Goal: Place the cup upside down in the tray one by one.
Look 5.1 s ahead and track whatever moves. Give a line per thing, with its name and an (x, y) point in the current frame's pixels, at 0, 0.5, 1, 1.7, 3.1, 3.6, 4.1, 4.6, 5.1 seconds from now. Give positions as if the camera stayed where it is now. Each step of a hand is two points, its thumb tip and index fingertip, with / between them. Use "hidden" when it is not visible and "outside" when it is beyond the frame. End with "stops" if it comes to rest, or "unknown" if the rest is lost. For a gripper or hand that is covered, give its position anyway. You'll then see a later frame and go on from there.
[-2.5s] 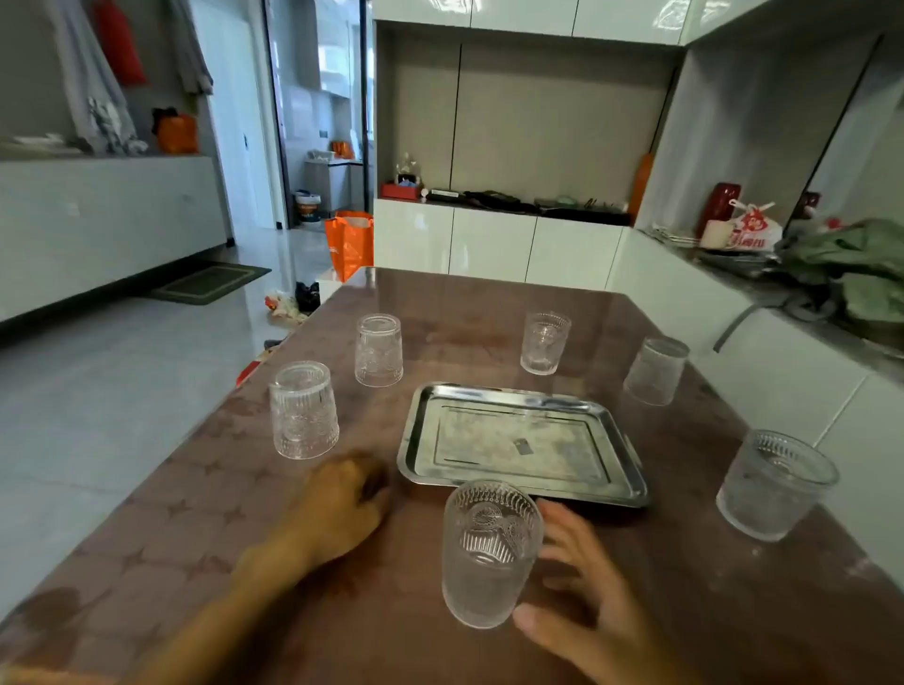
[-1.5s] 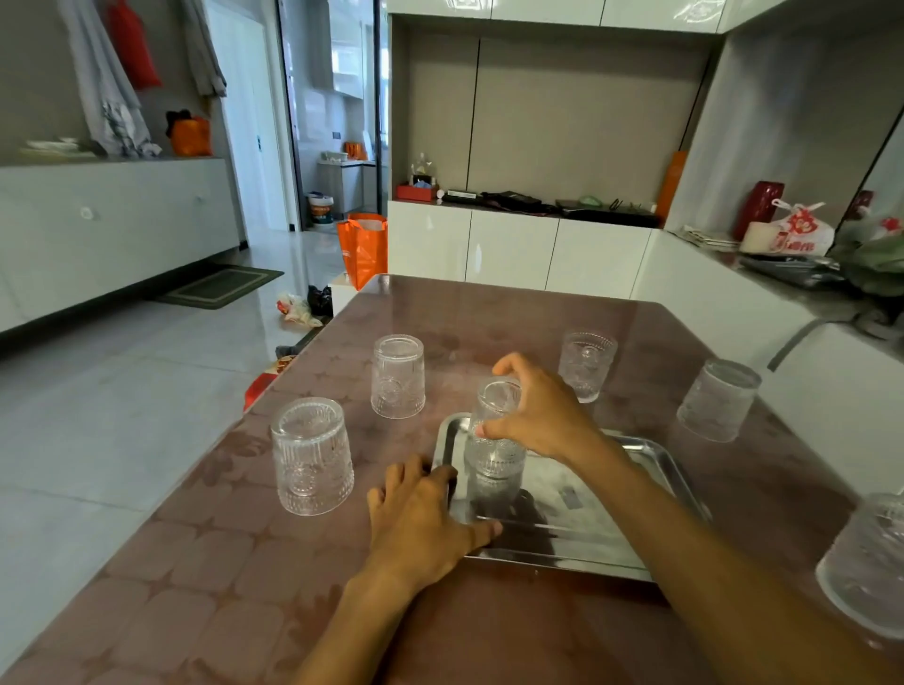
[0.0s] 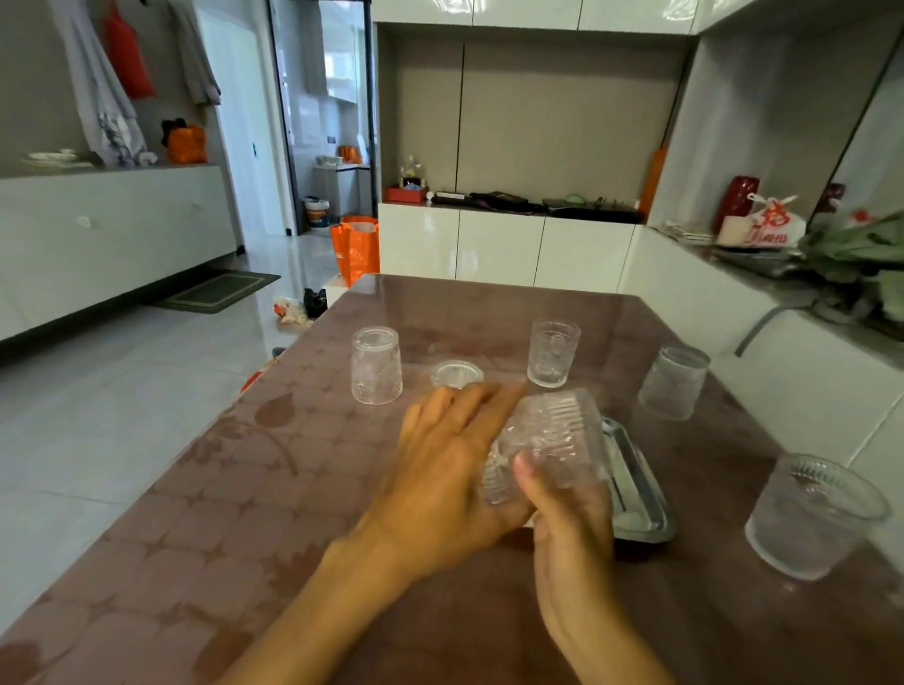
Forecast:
clear ribbed glass cup: (544, 445) (524, 412) (516, 411) stops
clear ribbed glass cup: (812, 517) (812, 517) (812, 517) (800, 505) (574, 416) (579, 410) stops
clear ribbed glass cup: (674, 381) (674, 381) (674, 381) (674, 381) (674, 381) (674, 381) (683, 372) (497, 404) (447, 454)
left hand: (541, 491)/(523, 382) (470, 481)/(427, 420) (466, 480)/(427, 430) (462, 478)/(429, 442) (461, 483)/(423, 430) (463, 480)/(430, 432) (429, 445)/(428, 430) (393, 452)/(413, 448) (395, 451)/(413, 448)
right hand: (519, 458)/(537, 417) (497, 430)/(532, 384) (493, 440)/(532, 386) (738, 527)/(816, 506) (565, 404)/(589, 375) (653, 376)/(719, 327) (667, 365)/(699, 337) (472, 428)/(488, 359) (420, 465)/(434, 397)

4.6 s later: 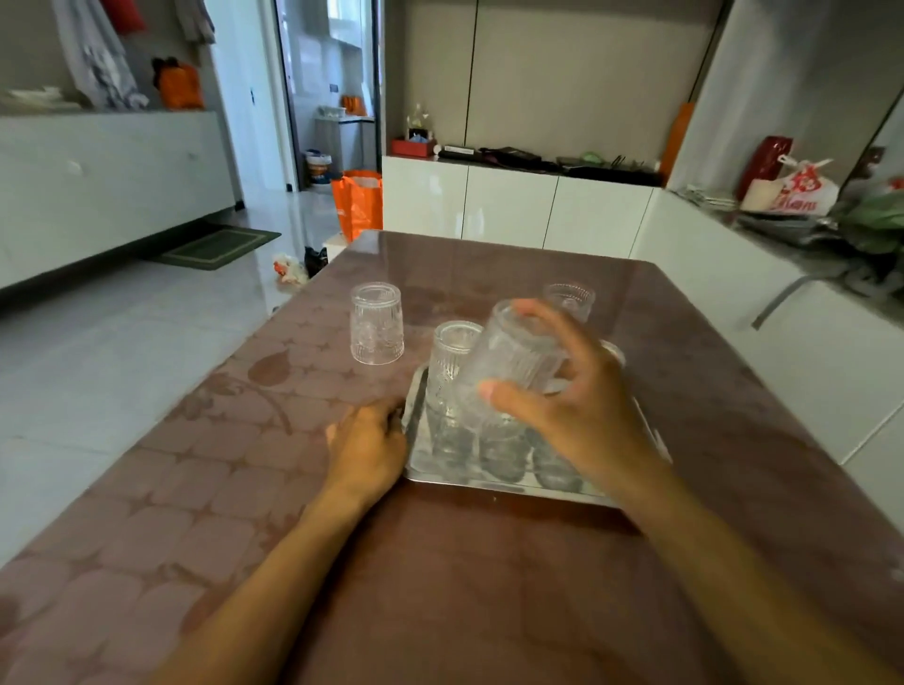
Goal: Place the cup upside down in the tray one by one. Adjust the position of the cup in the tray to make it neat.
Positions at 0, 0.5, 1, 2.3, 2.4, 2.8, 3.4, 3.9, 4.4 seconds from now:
clear ribbed glass cup: (507, 367) (449, 419) stops
clear ribbed glass cup: (377, 323) (377, 323) (377, 323) (570, 385) (553, 402) (520, 428) stops
clear ribbed glass cup: (568, 309) (568, 309) (568, 309) (568, 309) (568, 309) (568, 309) (568, 309) (567, 312) (648, 269)
left hand: (393, 415)/(414, 412) (395, 415)/(414, 412) (388, 348)/(356, 318) (510, 394)/(494, 349) (489, 396)/(473, 372) (483, 397)/(470, 385) (400, 380)/(378, 351) (386, 359)/(377, 377) (366, 356)/(365, 340)
right hand: (480, 393)/(501, 317) (421, 430)/(439, 359) (486, 452)/(518, 399) (550, 379)/(593, 333) (527, 402)/(561, 351) (496, 427)/(521, 374) (580, 301)/(612, 258) (552, 316)/(576, 259) (628, 268)/(690, 186)

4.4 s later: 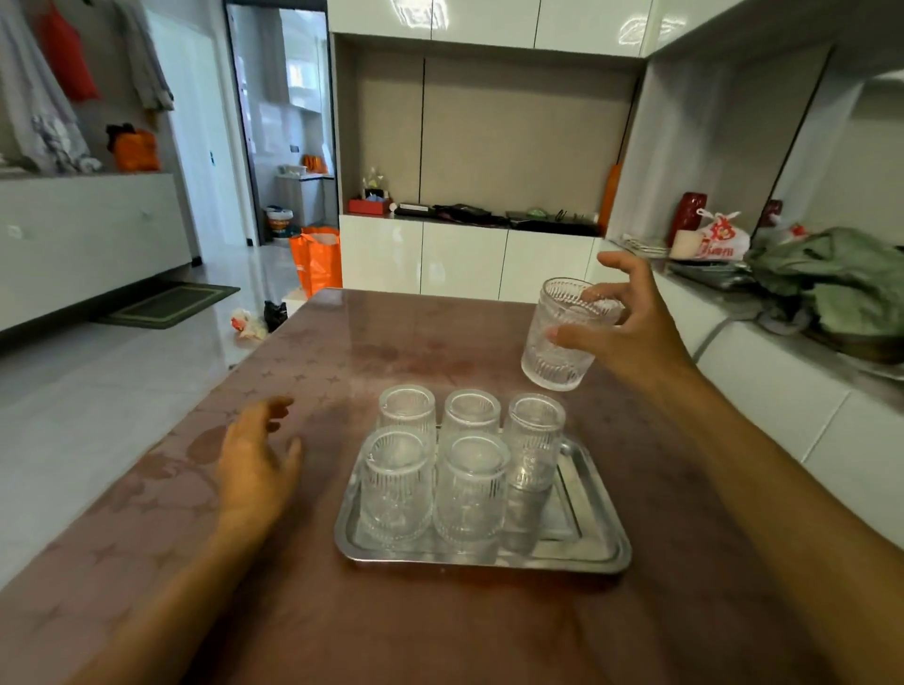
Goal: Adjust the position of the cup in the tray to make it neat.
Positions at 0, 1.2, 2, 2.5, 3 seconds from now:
clear ribbed glass cup: (568, 335) (614, 469) (544, 493) stops
left hand: (307, 429)/(305, 413) (390, 469)/(394, 428) (351, 525)/(358, 427) unknown
right hand: (549, 334)/(597, 259) (584, 460)/(618, 425) (573, 549)/(563, 435) (563, 540)/(544, 429) (572, 421)/(562, 369)

